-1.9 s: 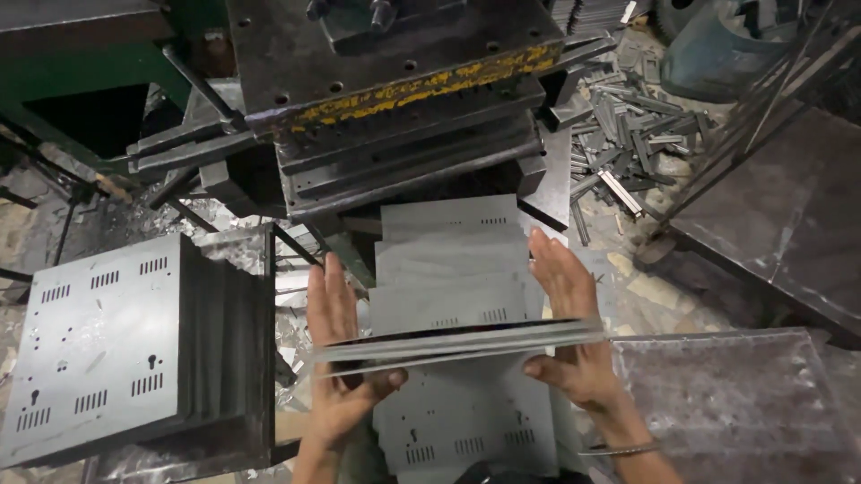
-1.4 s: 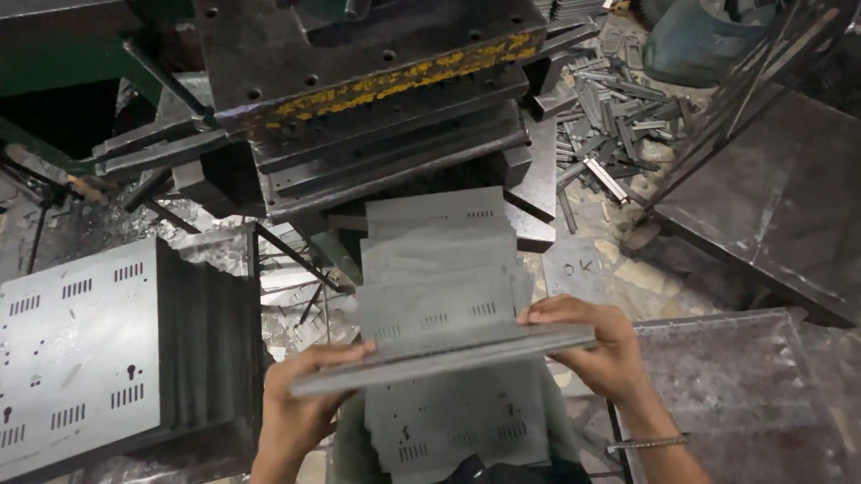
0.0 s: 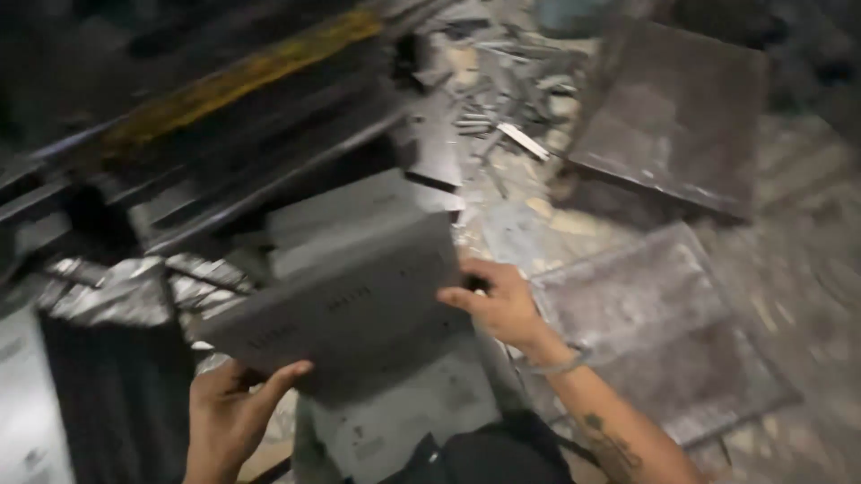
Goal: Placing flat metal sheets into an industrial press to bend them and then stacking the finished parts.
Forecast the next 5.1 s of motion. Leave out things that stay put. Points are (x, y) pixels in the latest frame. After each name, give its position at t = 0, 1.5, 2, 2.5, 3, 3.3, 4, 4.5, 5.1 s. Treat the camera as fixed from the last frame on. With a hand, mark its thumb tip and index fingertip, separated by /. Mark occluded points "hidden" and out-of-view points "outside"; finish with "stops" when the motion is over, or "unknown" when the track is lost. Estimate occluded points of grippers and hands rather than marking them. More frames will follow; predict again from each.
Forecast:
bunch of slotted grey metal sheets: (343, 316) (624, 342) (618, 342) (621, 330) (623, 345) (619, 346) (631, 357) (641, 352) (632, 342)
left hand: (299, 375)/(292, 371) (390, 364)/(399, 362) (429, 368)/(437, 366) (597, 346)/(572, 347) (573, 336)/(557, 329) (575, 343)/(547, 320) (583, 338)/(575, 324) (584, 346)/(577, 345) (606, 430)/(590, 402)
right hand: (449, 299)/(464, 300) (644, 323)/(679, 320) (639, 325)/(671, 322) (627, 323)/(659, 319) (612, 309)/(638, 294) (626, 312)/(636, 296) (640, 306)/(634, 289) (663, 317)/(655, 299) (695, 379)/(682, 361)

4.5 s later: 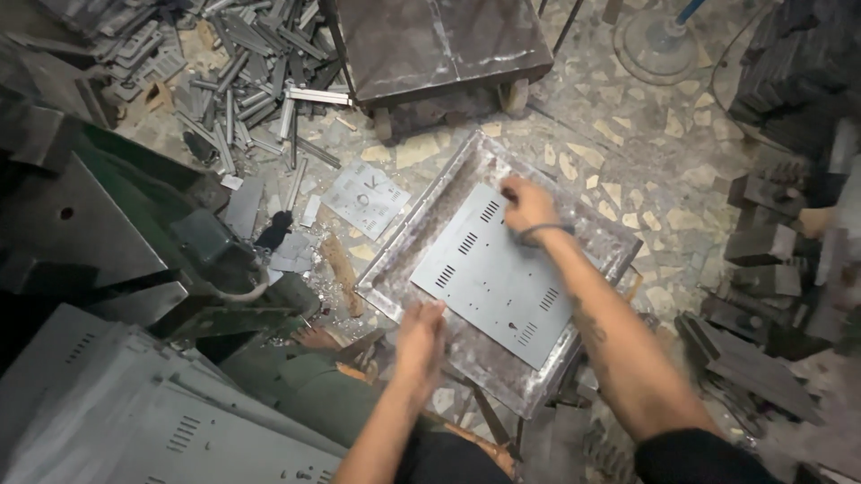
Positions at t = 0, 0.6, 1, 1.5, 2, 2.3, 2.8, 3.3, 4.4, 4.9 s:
bunch of slotted grey metal sheets: (499, 276) (492, 265) (497, 267) (500, 257) (480, 268) stops
bunch of slotted grey metal sheets: (209, 444) (209, 444) (209, 444) (209, 444) (209, 444) (209, 444) outside (292, 460) outside outside
left hand: (448, 307)/(442, 310) (509, 365)/(494, 337) (467, 312)/(471, 302) (413, 272)/(410, 239) (448, 319)/(427, 282) outside/(281, 475) outside outside outside outside
right hand: (516, 209)/(503, 194) (573, 244)/(556, 233) (588, 261)/(603, 237) (559, 348)/(568, 303) (541, 312)/(563, 280) (435, 320)/(434, 300) (263, 372)/(257, 342) (270, 355)/(271, 316) (318, 407)/(330, 383) outside/(131, 455)

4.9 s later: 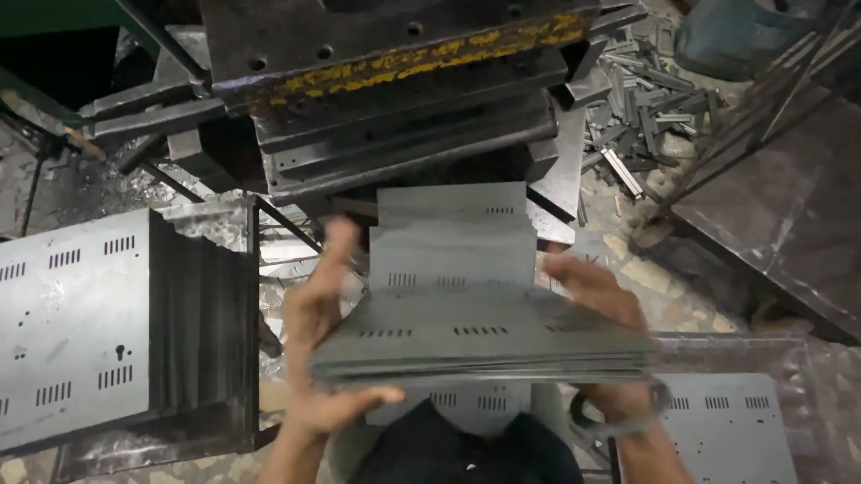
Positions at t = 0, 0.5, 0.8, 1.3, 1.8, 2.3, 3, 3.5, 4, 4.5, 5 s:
bunch of slotted grey metal sheets: (478, 350) (459, 336) (460, 338) (454, 386) (451, 352) (567, 341) (680, 423) (688, 431) (704, 435) (710, 435) (703, 441)
left hand: (400, 392)/(333, 297) (393, 393)/(317, 235) (400, 362)/(332, 241) (377, 401)/(382, 372) (383, 364)/(379, 329) (492, 321)/(462, 322) (646, 413)/(604, 396) (638, 418)/(620, 418) (672, 439)/(656, 419) outside (674, 417)/(660, 370)
right hand: (552, 346)/(572, 299) (511, 372)/(582, 228) (512, 391)/(595, 235) (526, 383)/(522, 355) (525, 344)/(523, 317) (610, 323)/(611, 309) (724, 400)/(745, 417) (712, 422)/(727, 437) (731, 442)/(737, 448) (745, 460)/(746, 464) outside

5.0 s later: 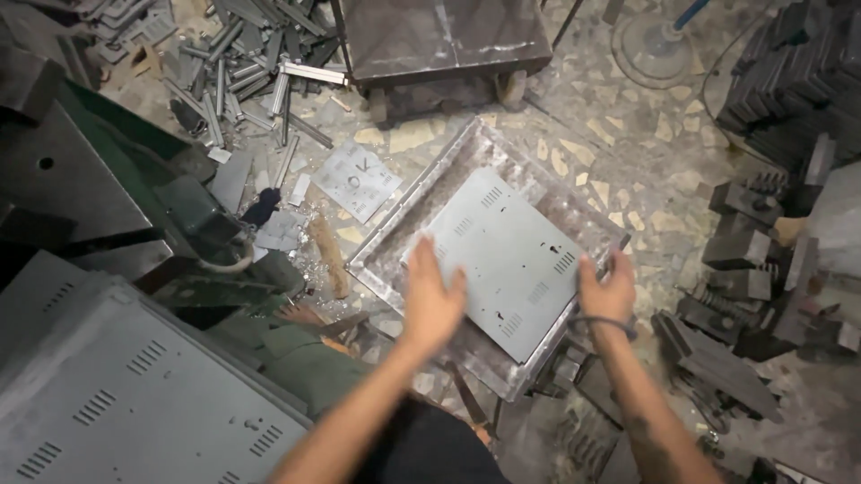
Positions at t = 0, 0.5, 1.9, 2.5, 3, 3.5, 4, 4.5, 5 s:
bunch of slotted grey metal sheets: (498, 263) (505, 252) (490, 277) (471, 269) outside stops
bunch of slotted grey metal sheets: (141, 423) (141, 423) (141, 423) (141, 423) (141, 423) (213, 442) (181, 467) outside outside
left hand: (465, 273)/(433, 243) (425, 264)/(417, 240) (440, 281)/(425, 268) (429, 279)/(419, 260) (146, 468)/(147, 451) (79, 454)/(77, 438) outside/(59, 476) outside outside
right hand: (578, 259)/(606, 252) (550, 312)/(557, 295) (531, 171)/(540, 171) (487, 161)/(496, 166) (357, 264)/(347, 256) (219, 297)/(226, 275) (233, 316)/(226, 289) (315, 370)/(305, 322) (348, 409)/(327, 334)

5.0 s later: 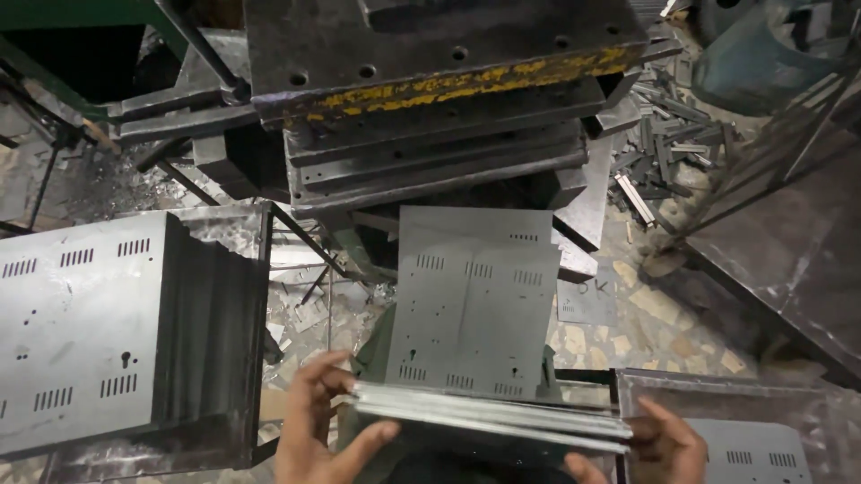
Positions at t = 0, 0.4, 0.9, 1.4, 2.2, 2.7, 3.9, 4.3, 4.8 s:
bunch of slotted grey metal sheets: (487, 428) (483, 407) (554, 354) (519, 343) (519, 367) (510, 368) (630, 393) outside (726, 483)
left hand: (394, 428)/(352, 366) (424, 415)/(394, 382) (462, 359)/(412, 283) (439, 374)/(430, 323) (386, 370)/(403, 333) (392, 372)/(396, 338) (513, 334)/(500, 333) (731, 464)/(700, 443) outside/(611, 473)
right hand: (576, 464)/(625, 406) (540, 421)/(552, 398) (592, 363)/(630, 282) (568, 324)/(575, 302) (570, 351)/(566, 333) (563, 348)/(563, 327) (651, 387)/(643, 407) outside (762, 480)/outside

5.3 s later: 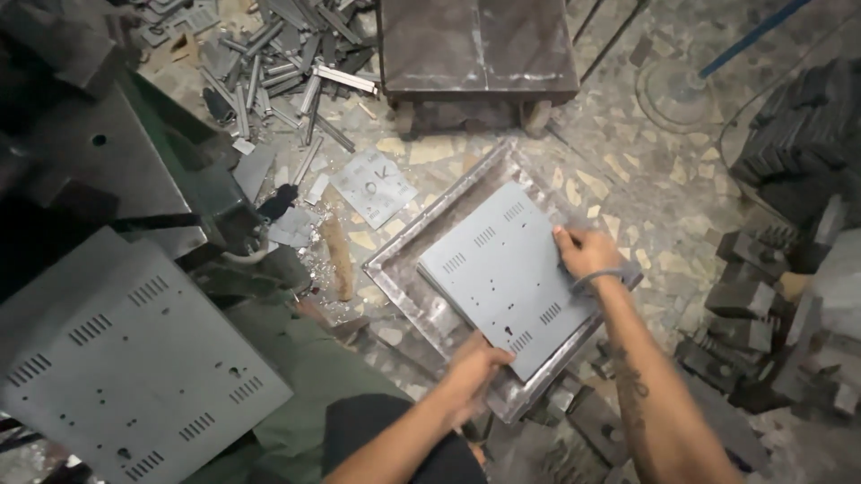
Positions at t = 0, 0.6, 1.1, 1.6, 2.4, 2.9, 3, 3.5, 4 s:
bunch of slotted grey metal sheets: (511, 280) (520, 283) (519, 284) (515, 284) (510, 277) (516, 283) (508, 277) (491, 259) (480, 254)
left hand: (503, 359)/(510, 334) (455, 243)/(438, 245) (447, 256)/(440, 244) (503, 360)/(499, 350) (443, 275)/(410, 243) (435, 250)/(429, 241) (427, 248)/(424, 240) (413, 238)/(401, 224) (386, 238)/(388, 224)
right hand: (560, 232)/(565, 237) (571, 332)/(565, 328) (557, 335)/(564, 334) (577, 264)/(589, 276) (593, 253)/(618, 258) (546, 325)/(542, 333) (541, 325)/(538, 331) (521, 305)/(519, 314) (493, 343)/(489, 329)

